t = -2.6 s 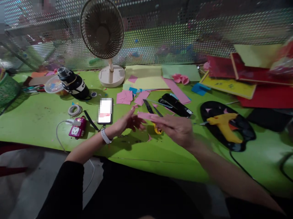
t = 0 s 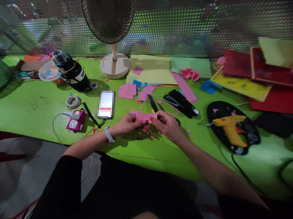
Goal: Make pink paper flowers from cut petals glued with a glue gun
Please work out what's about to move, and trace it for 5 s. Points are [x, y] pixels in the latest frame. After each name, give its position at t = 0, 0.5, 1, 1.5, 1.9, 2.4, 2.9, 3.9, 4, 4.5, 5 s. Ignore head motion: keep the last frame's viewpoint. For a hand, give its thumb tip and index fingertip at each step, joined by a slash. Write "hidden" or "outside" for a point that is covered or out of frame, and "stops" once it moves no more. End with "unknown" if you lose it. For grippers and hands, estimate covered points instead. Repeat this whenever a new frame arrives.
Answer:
pink paper piece for petals: [146, 117] [143, 113] [144, 117] [149, 109] [147, 117] [148, 119] [147, 118] [150, 125] [149, 124] [145, 112] [145, 114]
black-handled scissors: [162, 108] [162, 108] [162, 108] [162, 108] [162, 108] [162, 108] [162, 108] [162, 108] [162, 108] [168, 115] [173, 115]
left hand: [150, 122]/[149, 126] [147, 117]/[144, 122] [148, 124]/[147, 126] [143, 111]/[145, 114] [144, 115]/[143, 119] [148, 123]/[149, 124] [149, 121]/[152, 122] [153, 129]/[149, 132] [152, 128]/[149, 131] [146, 115]/[145, 117] [147, 118]/[145, 120]
right hand: [148, 120]/[153, 123] [154, 120]/[157, 123] [148, 125]/[154, 128] [152, 120]/[152, 124] [155, 125]/[150, 118] [150, 121]/[151, 122] [150, 118]/[153, 121] [149, 124]/[155, 129] [148, 125]/[151, 131] [173, 119]/[178, 120] [177, 125]/[181, 125]

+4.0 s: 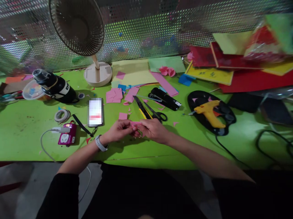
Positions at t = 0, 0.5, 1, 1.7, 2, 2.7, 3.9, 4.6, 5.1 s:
pink paper piece for petals: [136, 125] [131, 114] [132, 116] [129, 114] [129, 112] [129, 113] [130, 114] [132, 117] [132, 119]
black-handled scissors: [155, 113] [154, 113] [159, 113] [146, 119] [144, 122] stops
left hand: [139, 129]/[138, 132] [132, 118]/[133, 119] [134, 120]/[134, 122] [132, 115]/[132, 119] [130, 113]/[132, 117] [131, 113]/[132, 118] [129, 114]/[130, 117] [131, 116]/[133, 119] [131, 117]/[133, 120]
right hand: [135, 126]/[140, 131] [158, 116]/[163, 116] [164, 121]/[168, 120] [145, 133]/[149, 124] [144, 134]/[147, 126] [143, 134]/[148, 127] [143, 130]/[149, 129] stops

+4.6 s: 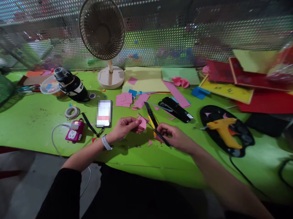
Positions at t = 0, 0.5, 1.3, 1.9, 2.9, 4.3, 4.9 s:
pink paper piece for petals: [142, 123] [142, 124] [134, 114] [124, 106] [140, 114] [147, 113] [146, 114]
black-handled scissors: [156, 131] [156, 130] [165, 119] [170, 123] [170, 123] hidden hidden
left hand: [142, 122]/[142, 125] [142, 122]/[142, 126] [132, 112]/[132, 111] [128, 110]/[125, 106] [142, 115]/[142, 111] [145, 114]/[145, 117] [147, 116]/[145, 117]
right hand: [152, 139]/[158, 136] [152, 138]/[158, 136] [167, 124]/[171, 123] [136, 108]/[133, 107] [144, 113]/[144, 112] [147, 112]/[149, 108] [147, 113]/[148, 109]

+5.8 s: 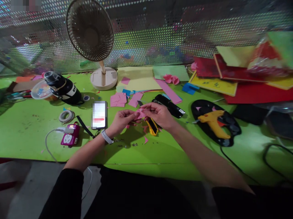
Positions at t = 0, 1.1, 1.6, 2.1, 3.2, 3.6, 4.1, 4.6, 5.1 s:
pink paper piece for petals: [141, 114] [145, 115] [144, 116] [145, 117] [133, 113] [133, 114] [134, 115] [143, 122] [148, 124]
black stapler: [169, 106] [169, 106] [169, 106] [169, 106] [169, 106] [169, 106] [169, 106] [167, 103] [174, 128]
yellow and black utility knife: [150, 121] [150, 121] [150, 121] [150, 121] [150, 121] [150, 121] [150, 121] [150, 121] [135, 107]
thin pale stick: hidden hidden hidden hidden hidden [153, 103] [159, 85] [156, 88] [154, 90]
left hand: [140, 114]/[138, 116] [144, 118]/[142, 120] [143, 119]/[140, 120] [144, 120]/[142, 120] [132, 116]/[129, 117] [131, 117]/[129, 118] [132, 117]/[131, 119] [140, 124]/[137, 126] [147, 125]/[144, 125]
right hand: [141, 112]/[140, 108] [147, 117]/[145, 114] [146, 117]/[145, 115] [146, 118]/[144, 115] [143, 112]/[143, 108] [149, 106]/[148, 105] [164, 89]/[165, 89] [160, 103]/[163, 98] [173, 132]/[172, 123]

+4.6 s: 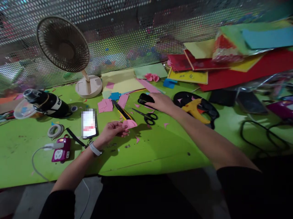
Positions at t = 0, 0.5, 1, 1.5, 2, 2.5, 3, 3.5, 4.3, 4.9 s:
pink paper piece for petals: [130, 124] [137, 125] [133, 115] [138, 126] [140, 131] [140, 130] [139, 129] [138, 129] [138, 129] hidden
black-handled scissors: [146, 116] [146, 116] [146, 115] [151, 112] stops
black stapler: [151, 102] [160, 124] [157, 122] [154, 131] [155, 133] [155, 132] [154, 132] [154, 132] [154, 132] [150, 131]
yellow and black utility knife: [123, 113] [122, 111] [121, 113] [118, 117] stops
left hand: [128, 127]/[127, 129] [136, 126]/[134, 127] [131, 118]/[130, 120] [137, 127]/[136, 129] [141, 132]/[140, 134] [141, 131]/[139, 131] [141, 131]/[139, 131] [142, 131]/[139, 131] [141, 132]/[138, 131] [140, 110]/[140, 107]
right hand: [145, 104]/[147, 98] [159, 128]/[158, 120] [155, 127]/[152, 120] [152, 133]/[147, 126] [146, 124]/[144, 119] [127, 118]/[128, 104] [128, 117]/[128, 105] [128, 117]/[128, 106] [129, 116]/[129, 106] [130, 117]/[127, 108]

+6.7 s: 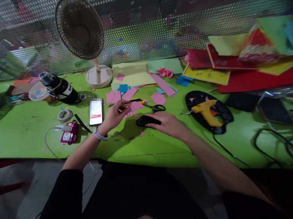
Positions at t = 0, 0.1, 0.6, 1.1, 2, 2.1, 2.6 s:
left hand: [129, 109]/[130, 104] [130, 109]/[131, 103] [132, 102]/[133, 100] [136, 101]/[135, 105] [136, 104]/[137, 106] stops
right hand: [147, 125]/[145, 117] [146, 119]/[143, 110] [143, 104]/[141, 103] [142, 104]/[139, 103] [142, 107]/[142, 107] stops

